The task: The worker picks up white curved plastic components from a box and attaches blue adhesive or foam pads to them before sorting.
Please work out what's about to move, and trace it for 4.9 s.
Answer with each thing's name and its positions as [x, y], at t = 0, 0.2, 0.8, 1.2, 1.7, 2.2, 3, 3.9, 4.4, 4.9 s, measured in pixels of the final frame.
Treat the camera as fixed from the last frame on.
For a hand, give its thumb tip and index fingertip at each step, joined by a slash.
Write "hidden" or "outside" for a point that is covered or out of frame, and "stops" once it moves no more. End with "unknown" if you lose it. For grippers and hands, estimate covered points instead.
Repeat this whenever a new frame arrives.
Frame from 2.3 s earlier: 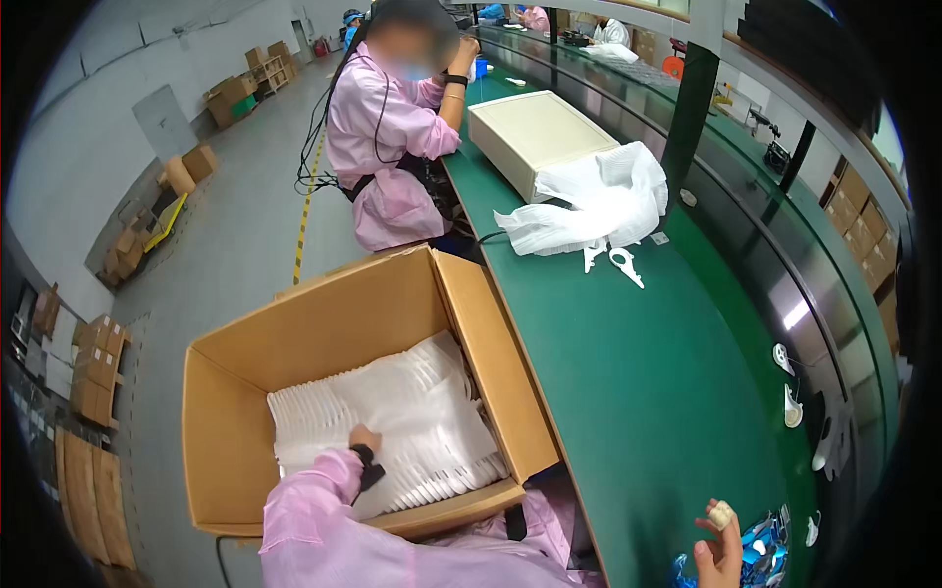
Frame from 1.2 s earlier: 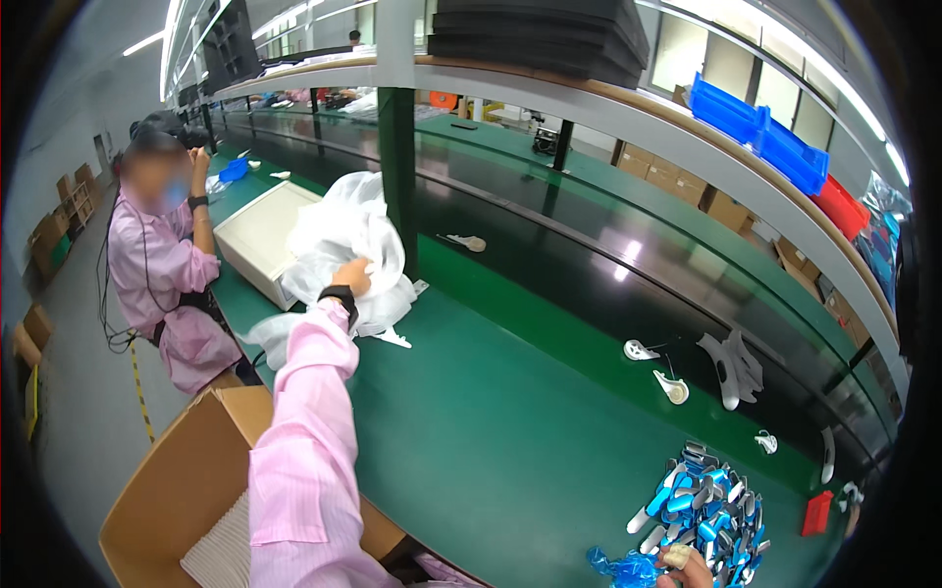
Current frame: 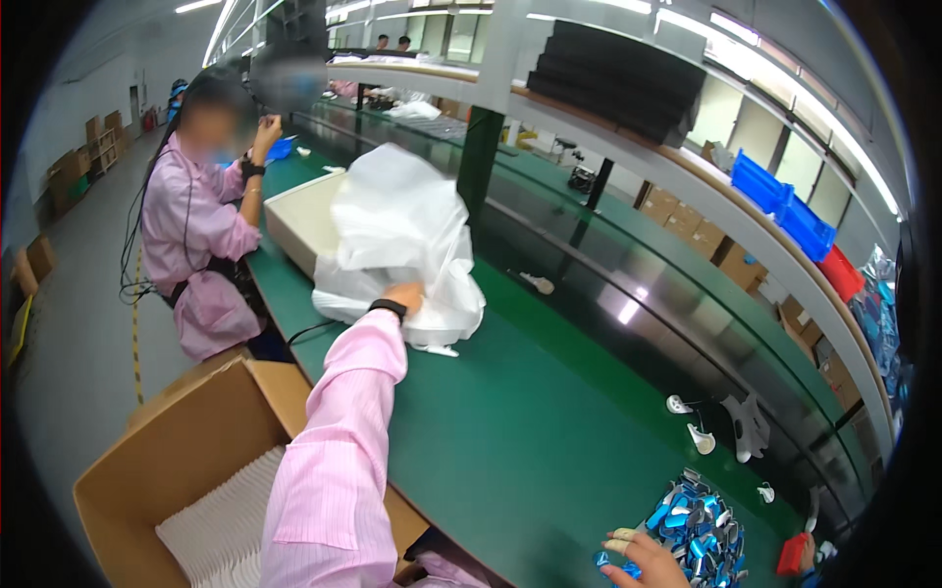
white foam packing sheet: [400, 228] [399, 238] [369, 242] stops
left hand: [415, 296]/[419, 292] [403, 266]/[405, 275] [250, 320]/[282, 308] [240, 556]/[237, 557] [305, 561]/[278, 551] [302, 547]/[264, 540] [307, 541]/[265, 535] [310, 545]/[275, 535] [315, 549]/[275, 532] [311, 535]/[293, 527]
right hand: [617, 564]/[620, 538] [608, 565]/[611, 540] [560, 532]/[551, 509] [242, 433]/[264, 446] [325, 499]/[329, 495] [324, 498]/[332, 481] [307, 510]/[327, 494] [312, 517]/[322, 501] [324, 526]/[334, 521] [314, 526]/[327, 515]

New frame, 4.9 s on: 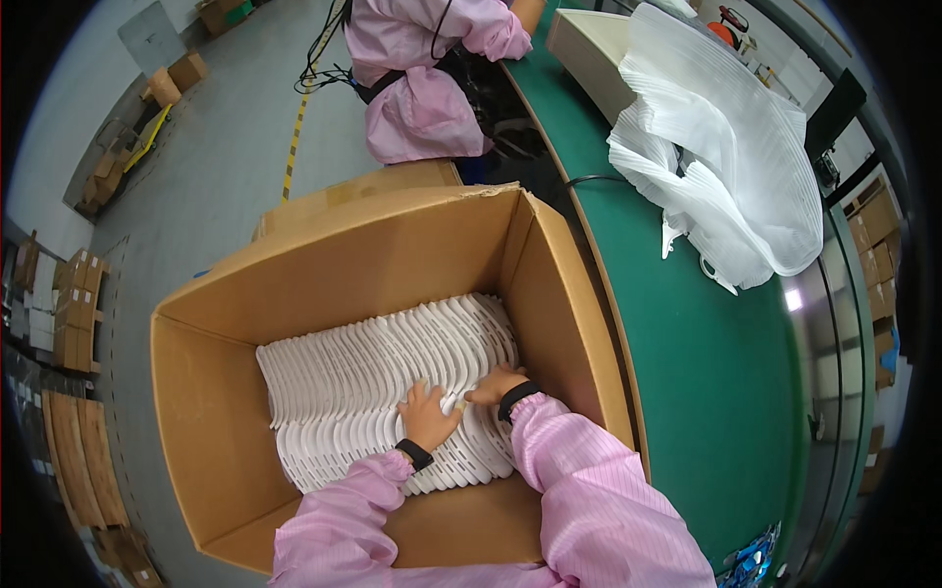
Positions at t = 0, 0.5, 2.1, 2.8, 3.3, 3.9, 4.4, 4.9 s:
left hand: [457, 409]/[440, 393] [451, 417]/[444, 400] [444, 414]/[434, 402] [455, 409]/[441, 405] [462, 402]/[447, 396] [452, 416]/[438, 413] [416, 410]/[401, 394] [430, 433]/[412, 405]

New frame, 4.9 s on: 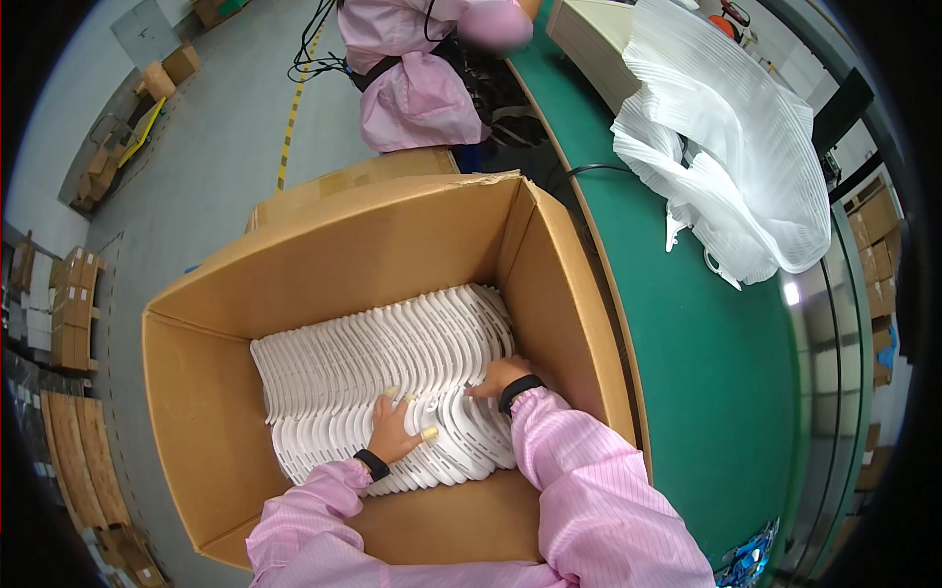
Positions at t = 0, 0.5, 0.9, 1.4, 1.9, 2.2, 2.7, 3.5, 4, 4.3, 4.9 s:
bunch of white curved plastic shells: [461, 434] [465, 432] [472, 431] [458, 430] [453, 434] [455, 434] [462, 427] [484, 428] [476, 422] [476, 415] [452, 359]
left hand: [427, 427]/[409, 399] [431, 417]/[405, 397] [445, 435]/[407, 420] [427, 424]/[403, 405] [422, 433]/[410, 403] [423, 425]/[404, 400] [431, 420]/[417, 382] [455, 451]/[451, 414] [471, 444]/[445, 405] [474, 441]/[447, 403] [437, 379]/[375, 311]
right hand: [466, 389]/[495, 373] [470, 379]/[490, 372] [492, 378]/[502, 385] [473, 380]/[477, 387] [460, 415]/[463, 391] [454, 421]/[442, 402] [458, 405]/[461, 402] [474, 363]/[486, 375] [472, 380]/[482, 383] [460, 381]/[467, 392] [411, 285]/[427, 274]

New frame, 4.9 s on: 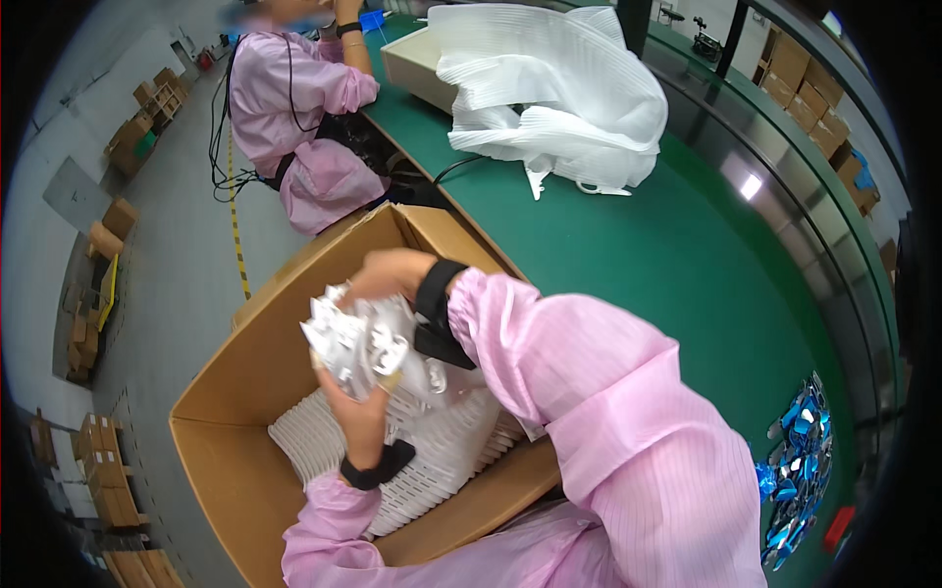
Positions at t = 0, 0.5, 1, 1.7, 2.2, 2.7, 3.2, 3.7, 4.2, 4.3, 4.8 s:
bunch of white curved plastic shells: [375, 345] [629, 209] [689, 300] [715, 290] [690, 270] [691, 282] stops
white curved plastic shell: hidden hidden [735, 387] [780, 378] [808, 377] stops
small oval plate with blue film: hidden hidden hidden hidden [779, 425] [762, 416] [776, 457] [788, 463] [792, 461] [793, 463] [801, 457]
left hand: [389, 375]/[328, 343] [654, 211]/[622, 123] [702, 257]/[697, 231] [739, 303]/[739, 274] [694, 352]/[712, 295] [834, 403]/[838, 364] [760, 467]/[770, 433] [755, 475]/[778, 447] [756, 475]/[776, 448] [759, 479]/[778, 453] [763, 461]/[769, 446]
right hand: [342, 312]/[359, 305] [647, 112]/[627, 128] [760, 260]/[747, 276] [731, 382]/[740, 371] [775, 457]/[780, 448] [754, 421]/[761, 430] [763, 465]/[770, 468] [766, 478]/[774, 470] [760, 475]/[767, 471] [756, 475]/[764, 473] [762, 499]/[771, 496]

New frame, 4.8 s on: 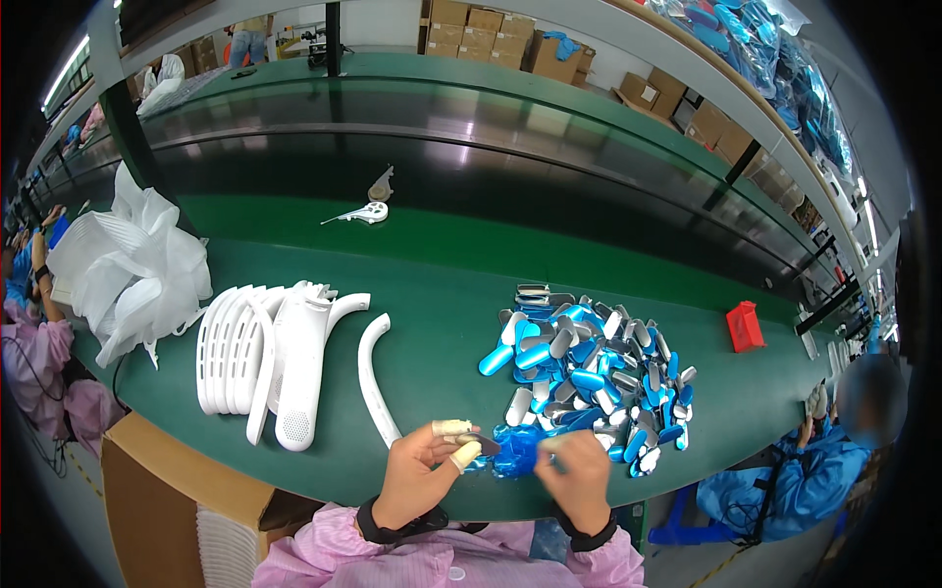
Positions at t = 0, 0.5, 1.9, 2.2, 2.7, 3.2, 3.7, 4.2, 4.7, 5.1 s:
white curved plastic shell: [371, 382] [371, 382] [433, 415] [448, 431] [531, 269] [620, 258] stops
white curved plastic shell: hidden hidden hidden hidden hidden [352, 357] [359, 388] stops
small oval plate with blue film: [480, 445] [493, 438] [434, 436] [442, 459] [531, 275] [622, 258] stops
small oval plate with blue film: hidden hidden hidden hidden [494, 359] [495, 356] [480, 441] [489, 445] [477, 439] [472, 444]
left hand: [472, 450]/[472, 429] [462, 444]/[467, 434] [445, 455]/[413, 377] [455, 466]/[438, 395] [314, 400]/[293, 368] [356, 419]/[344, 378] [483, 470]/[476, 413] [484, 479]/[485, 420] [469, 473]/[479, 436] [467, 471]/[477, 439]
right hand: [549, 454]/[552, 448] [511, 438]/[509, 433] [451, 430]/[462, 402] [474, 433]/[472, 392] [546, 304]/[546, 287] [499, 365]/[497, 358] [474, 452]/[489, 448] [479, 468]/[498, 462] [469, 453]/[475, 443] [471, 456]/[482, 451]

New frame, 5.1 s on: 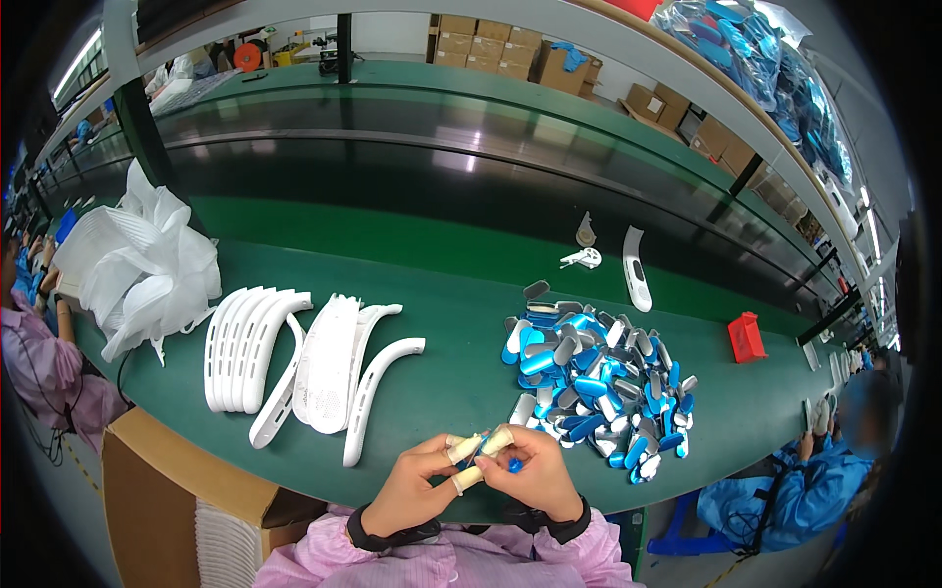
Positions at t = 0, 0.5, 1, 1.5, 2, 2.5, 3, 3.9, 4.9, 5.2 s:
white curved plastic shell: [368, 391] [368, 391] [368, 391] [370, 382] [368, 372] [442, 424] [446, 421] [556, 253] stops
small oval plate with blue film: [478, 448] [460, 441] [471, 461] [513, 414] [505, 419] [450, 446] [450, 440] [557, 252] stops
small oval plate with blue film: hidden hidden hidden hidden hidden hidden hidden hidden [462, 423] [459, 442]
left hand: [472, 475]/[483, 444] [456, 453]/[463, 436] [466, 490]/[462, 484] [364, 421]/[359, 394] [356, 424]/[343, 394] [424, 469]/[424, 404] [451, 465]/[437, 410] [362, 418]/[356, 383] [454, 457]/[444, 401] [467, 468]/[460, 426]
right hand: [477, 460]/[487, 456] [520, 460]/[523, 447] [486, 447]/[478, 449] [531, 403]/[523, 409] [528, 404]/[516, 404] [464, 440]/[463, 429] [461, 437]/[490, 388] [529, 288]/[530, 272] [476, 418]/[468, 394] [472, 455]/[467, 438]

